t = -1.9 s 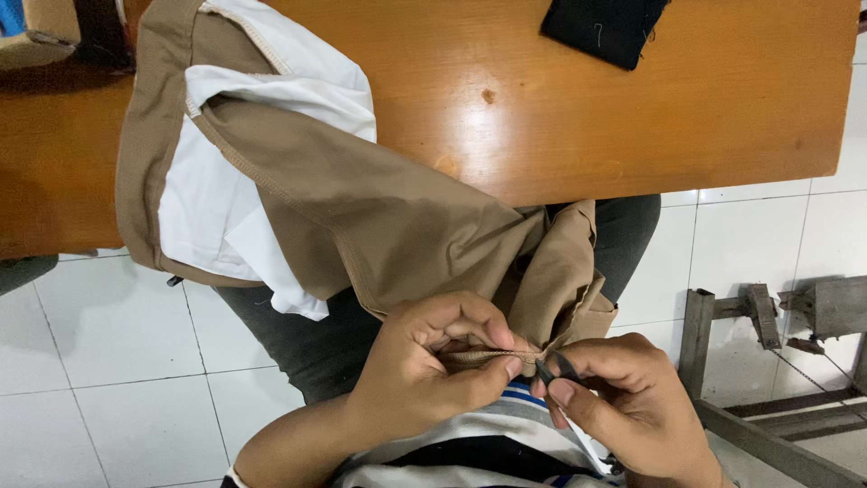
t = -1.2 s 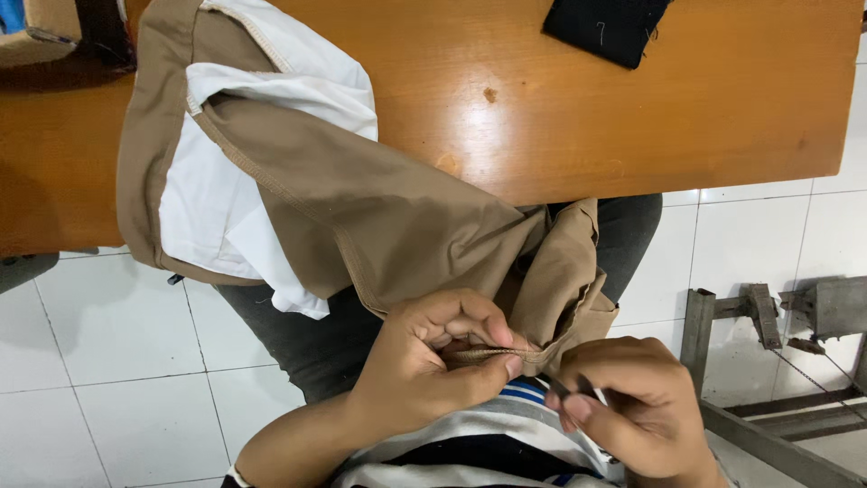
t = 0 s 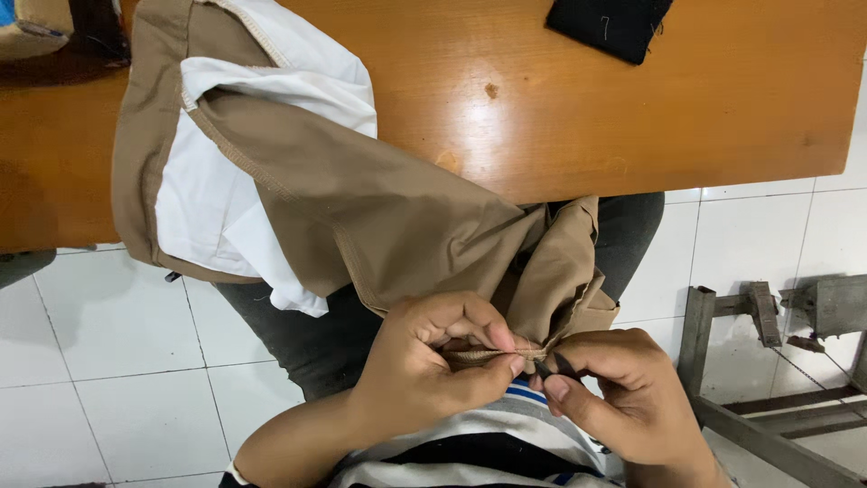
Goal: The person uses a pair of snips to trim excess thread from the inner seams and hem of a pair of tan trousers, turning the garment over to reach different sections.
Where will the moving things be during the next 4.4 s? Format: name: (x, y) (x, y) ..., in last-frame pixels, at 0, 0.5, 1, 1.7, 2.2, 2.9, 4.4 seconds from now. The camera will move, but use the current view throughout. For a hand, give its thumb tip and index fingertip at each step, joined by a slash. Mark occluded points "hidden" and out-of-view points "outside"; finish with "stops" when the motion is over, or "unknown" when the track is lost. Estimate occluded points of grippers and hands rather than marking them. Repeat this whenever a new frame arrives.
left hand: (524, 365)/(505, 351) (521, 367)/(505, 352) (520, 366)/(503, 353) (519, 363)/(503, 351) (519, 362)/(505, 351) (521, 348)/(505, 340) (520, 351)/(508, 349)

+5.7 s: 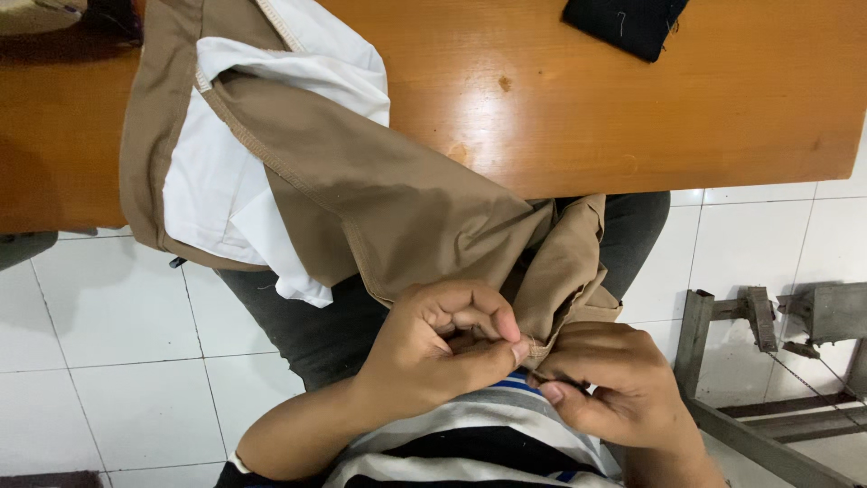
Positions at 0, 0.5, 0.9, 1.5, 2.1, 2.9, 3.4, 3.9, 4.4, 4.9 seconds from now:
tan trousers with white pocket lining: (374, 192) (377, 195) (375, 197) (374, 199) (372, 197) (375, 197) (373, 198) (373, 196) (375, 199) (377, 214)
small metal thread snips: (576, 388) (613, 371) (610, 386) (633, 361) (684, 373) (608, 384) (612, 353) (661, 367) (647, 347) (593, 301)
left hand: (527, 349)/(512, 341) (528, 343)/(525, 298) (528, 344)/(525, 295) (534, 345)/(551, 335) (540, 344)/(542, 347) (526, 328)/(520, 342) (537, 350)/(532, 332) (515, 341)/(513, 325) (510, 339)/(493, 315) (402, 332)/(375, 323)
right hand: (541, 383)/(544, 387) (532, 380)/(554, 319) (535, 351)/(541, 338) (583, 334)/(584, 333) (640, 336)/(630, 347) (548, 350)/(549, 333) (581, 326)/(582, 349) (608, 342)/(617, 336) (610, 326)/(606, 331) (545, 287)/(539, 278)

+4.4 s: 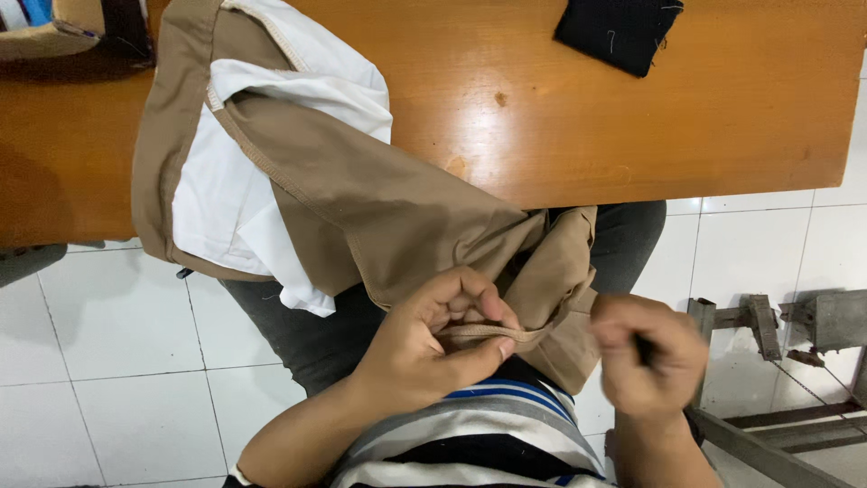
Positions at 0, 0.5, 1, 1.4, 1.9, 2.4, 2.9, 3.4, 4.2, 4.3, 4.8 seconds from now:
tan trousers with white pocket lining: (379, 210) (381, 224) (367, 232) (354, 226) (386, 229) (416, 245) (461, 241) (448, 276) (462, 267) (467, 272) (458, 269)
small metal thread snips: (645, 352) (591, 308) hidden hidden hidden (716, 345) (830, 383) (805, 378) (724, 477) outside outside
left hand: (510, 344)/(493, 321) (406, 338)/(380, 330) (348, 350)/(319, 359) (331, 359)/(291, 382) (410, 374)/(405, 382) (322, 325)/(314, 340) (240, 268)/(268, 271) (523, 416)/(607, 434) (508, 347)/(571, 281) (520, 365)/(596, 297) (473, 378)/(531, 314)
right hand: (609, 332)/(605, 337) (544, 294)/(539, 286) (507, 314)/(491, 309) (509, 310)/(491, 314) (698, 306)/(634, 311) (633, 361)/(626, 328) (701, 420)/(693, 431) (673, 406)/(675, 429) (622, 399)/(674, 413) (629, 375)/(670, 387) (679, 412)/(661, 396)

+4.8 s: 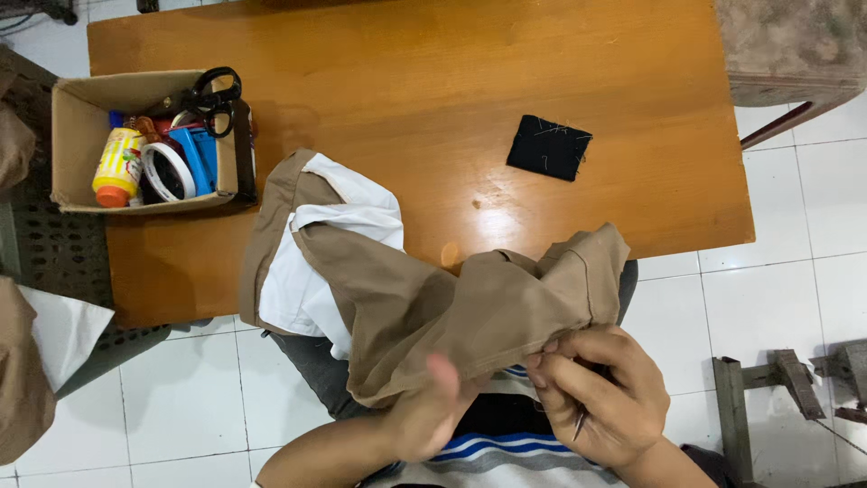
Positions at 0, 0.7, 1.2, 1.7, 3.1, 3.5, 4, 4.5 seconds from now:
tan trousers with white pocket lining: (433, 306) (432, 306) (442, 302) (436, 302) (392, 246) (384, 260) (442, 238) (446, 227)
small metal thread snips: (583, 418) (652, 436) (655, 379) hidden (513, 217) (502, 210) (759, 233) (693, 187)
left hand: (453, 381)/(487, 337) (417, 341)/(501, 323) (414, 333)/(458, 305) (494, 373)/(484, 373) (375, 329)/(341, 315) (301, 331)/(297, 326) (237, 137)/(247, 138) (483, 307)/(454, 284)
right hand: (544, 368)/(539, 363) (643, 387)/(654, 382) (601, 334)/(615, 326) (690, 280)/(689, 273) (480, 189)/(479, 183) (468, 183)/(475, 188) (809, 211)/(833, 210) (739, 115)/(724, 155)

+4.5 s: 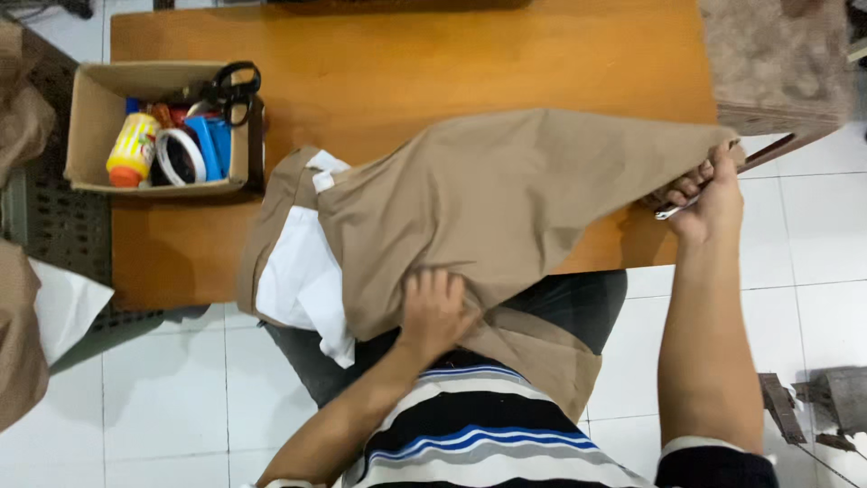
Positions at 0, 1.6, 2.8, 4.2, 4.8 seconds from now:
tan trousers with white pocket lining: (447, 230) (433, 245) (442, 262) (419, 277) (427, 287)
left hand: (480, 309)/(453, 285) (396, 257)/(399, 283) (368, 288)/(369, 306) (286, 331)/(295, 327) (268, 358)/(281, 361)
right hand: (724, 138)/(711, 174) (739, 110)/(755, 97) (578, 168)/(570, 159) (735, 222)/(702, 252) (780, 315)/(801, 307)

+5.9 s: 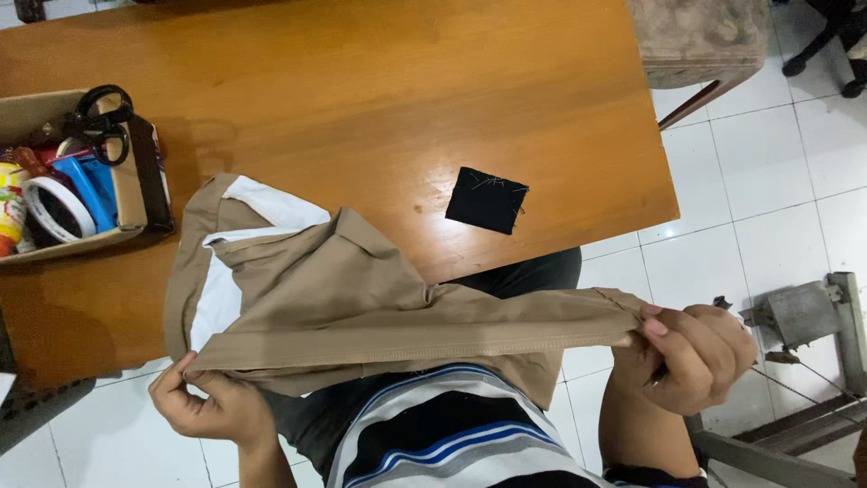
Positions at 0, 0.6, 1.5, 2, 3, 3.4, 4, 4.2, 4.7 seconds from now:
tan trousers with white pocket lining: (366, 309) (360, 308) (361, 311) (341, 306) (327, 310) (317, 309) (320, 307) stops
small metal thread snips: (721, 306) hidden hidden (717, 294) (662, 346) (635, 352) (591, 362) (590, 361) hidden
left hand: (179, 366)/(192, 369) (192, 352)/(200, 351) (189, 359)/(192, 359) (366, 317)/(447, 343) (412, 382)/(446, 334) (394, 372)/(448, 330) (392, 372)/(446, 321) (393, 369)/(447, 322) (387, 362)/(439, 321)
right hand: (630, 339)/(659, 323) (646, 303)/(631, 303) (648, 276)/(632, 296) (688, 403)/(680, 346) (573, 365)/(555, 305) (455, 392)/(478, 384) (446, 390)/(457, 364) (442, 387)/(456, 364) (491, 396)/(498, 347)

